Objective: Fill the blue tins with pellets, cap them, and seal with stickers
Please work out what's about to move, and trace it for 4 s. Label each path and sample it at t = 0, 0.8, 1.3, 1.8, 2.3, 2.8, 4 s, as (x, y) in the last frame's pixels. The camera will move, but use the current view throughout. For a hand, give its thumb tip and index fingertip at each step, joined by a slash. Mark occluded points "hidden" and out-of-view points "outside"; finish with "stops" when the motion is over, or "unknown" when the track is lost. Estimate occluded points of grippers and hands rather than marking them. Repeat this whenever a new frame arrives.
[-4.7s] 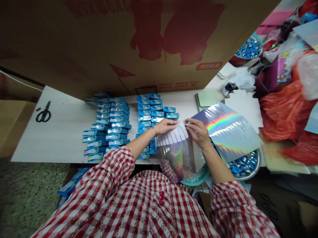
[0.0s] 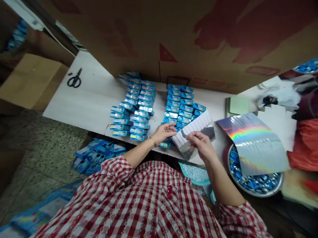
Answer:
holographic sticker sheet: (195, 133) (195, 133) (195, 133) (194, 137) (184, 143) (190, 143) (185, 145)
small holographic sticker: (181, 132) (160, 138) (161, 139) hidden hidden hidden hidden
left hand: (177, 132)/(177, 125) (156, 136)/(155, 132) (157, 134)/(158, 130) (176, 133)/(174, 131) (169, 135)/(164, 124) (168, 134)/(169, 121) (175, 128)/(175, 129)
right hand: (188, 135)/(188, 138) (164, 138)/(164, 140) (168, 145)/(165, 139) (213, 130)/(216, 130) (207, 140)/(207, 138) (224, 147)/(229, 140) (231, 155)/(225, 154)

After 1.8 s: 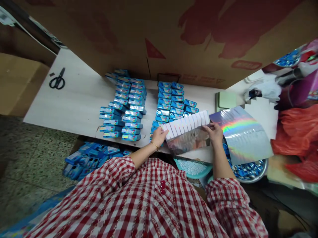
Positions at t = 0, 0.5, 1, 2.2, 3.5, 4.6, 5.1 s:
holographic sticker sheet: (187, 132) (177, 139) (182, 139) (178, 142) (197, 140) stops
small holographic sticker: hidden hidden hidden hidden (179, 123) (156, 124) hidden
left hand: (168, 130)/(167, 128) (162, 132)/(156, 122) (159, 131)/(160, 119) (164, 124)/(165, 126) (168, 119)/(170, 116) (152, 123)/(152, 118) (162, 121)/(163, 116)
right hand: (204, 124)/(207, 124) (199, 134)/(199, 133) (213, 140)/(218, 133) (219, 147)/(215, 147) (180, 127)/(180, 130) (161, 123)/(160, 125) (170, 132)/(167, 126)

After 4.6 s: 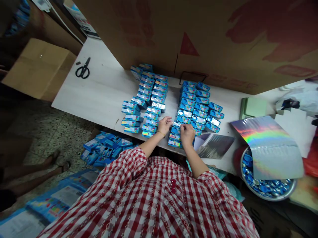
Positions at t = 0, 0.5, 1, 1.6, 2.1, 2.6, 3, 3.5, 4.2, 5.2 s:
small holographic sticker: hidden hidden hidden (203, 137) (176, 129) (176, 132) hidden hidden hidden hidden
left hand: (172, 123)/(172, 118) (186, 123)/(187, 118) (208, 131)/(207, 137) (195, 131)/(195, 128) (171, 127)/(170, 122) (169, 129)/(169, 124) (213, 139)/(213, 133) (210, 131)/(211, 133) (179, 119)/(177, 114) (213, 138)/(211, 138)
right hand: (182, 125)/(181, 126) (194, 136)/(190, 129) (213, 138)/(209, 133) (211, 138)/(209, 141) (184, 129)/(182, 132) (181, 135)/(179, 130) (223, 143)/(220, 134) (224, 147)/(220, 144) (191, 121)/(189, 121) (224, 140)/(221, 134)

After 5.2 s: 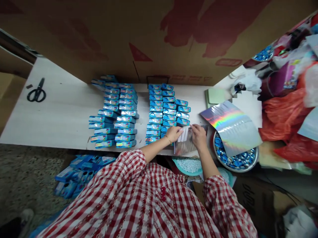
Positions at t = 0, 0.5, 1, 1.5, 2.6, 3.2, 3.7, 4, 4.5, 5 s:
holographic sticker sheet: (189, 140) (189, 137) (188, 138) (185, 139) (185, 139) (187, 142) (189, 140) (191, 143) (183, 138) (183, 138)
small holographic sticker: hidden hidden hidden (176, 126) (153, 115) hidden hidden hidden hidden hidden
small holographic sticker: hidden hidden hidden hidden hidden hidden hidden (193, 134) (160, 115) (153, 108)
left hand: (183, 131)/(183, 131) (180, 126)/(181, 129) (179, 126)/(180, 128) (168, 125)/(169, 122) (148, 115)/(148, 112) (177, 129)/(176, 123) (182, 128)/(182, 129) (180, 124)/(181, 124) (156, 117)/(155, 113) (148, 108)/(148, 104)
right hand: (194, 130)/(191, 126) (194, 134)/(192, 131) (191, 133)/(189, 132) (180, 123)/(181, 125) (159, 114)/(158, 113) (202, 127)/(198, 122) (193, 136)/(189, 133) (198, 132)/(197, 133) (166, 113)/(167, 115) (159, 106)/(159, 108)

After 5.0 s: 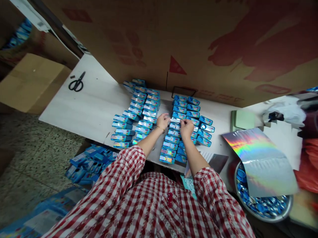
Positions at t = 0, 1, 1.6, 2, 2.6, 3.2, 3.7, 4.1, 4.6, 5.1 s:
holographic sticker sheet: (210, 163) (210, 163) (211, 167) (223, 178) (199, 169) (199, 169) (199, 169) (215, 175) (220, 175) (229, 172)
small holographic sticker: hidden hidden hidden (232, 162) (182, 125) (176, 115) (180, 116) hidden hidden hidden
left hand: (169, 118)/(169, 114) (181, 125)/(182, 122) (203, 149)/(205, 150) (203, 145)/(205, 146) (179, 126)/(178, 121) (171, 114)/(170, 109) (174, 115)/(176, 113) (207, 158)/(208, 159) (205, 152)/(207, 154) (201, 142)/(203, 144)
right hand: (182, 120)/(181, 121) (204, 129)/(200, 122) (214, 159)/(210, 152) (239, 165)/(237, 167) (189, 126)/(189, 128) (181, 114)/(180, 116) (192, 120)/(188, 115) (227, 162)/(223, 154) (220, 162)/(214, 156) (238, 163)/(234, 164)

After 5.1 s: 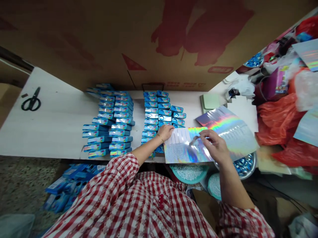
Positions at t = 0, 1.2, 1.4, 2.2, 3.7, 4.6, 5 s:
holographic sticker sheet: (188, 145) (158, 126) stops
small holographic sticker: (195, 139) (146, 105) (147, 105) hidden hidden hidden hidden
small holographic sticker: hidden hidden hidden hidden (156, 111) (147, 99) (149, 99)
left hand: (174, 129)/(177, 130) (141, 106)/(141, 102) (140, 106)/(141, 102) (156, 112)/(158, 111) (152, 112)/(153, 111) (144, 99)/(145, 100) (142, 102)/(143, 100)
right hand: (199, 136)/(198, 139) (150, 103)/(152, 105) unknown

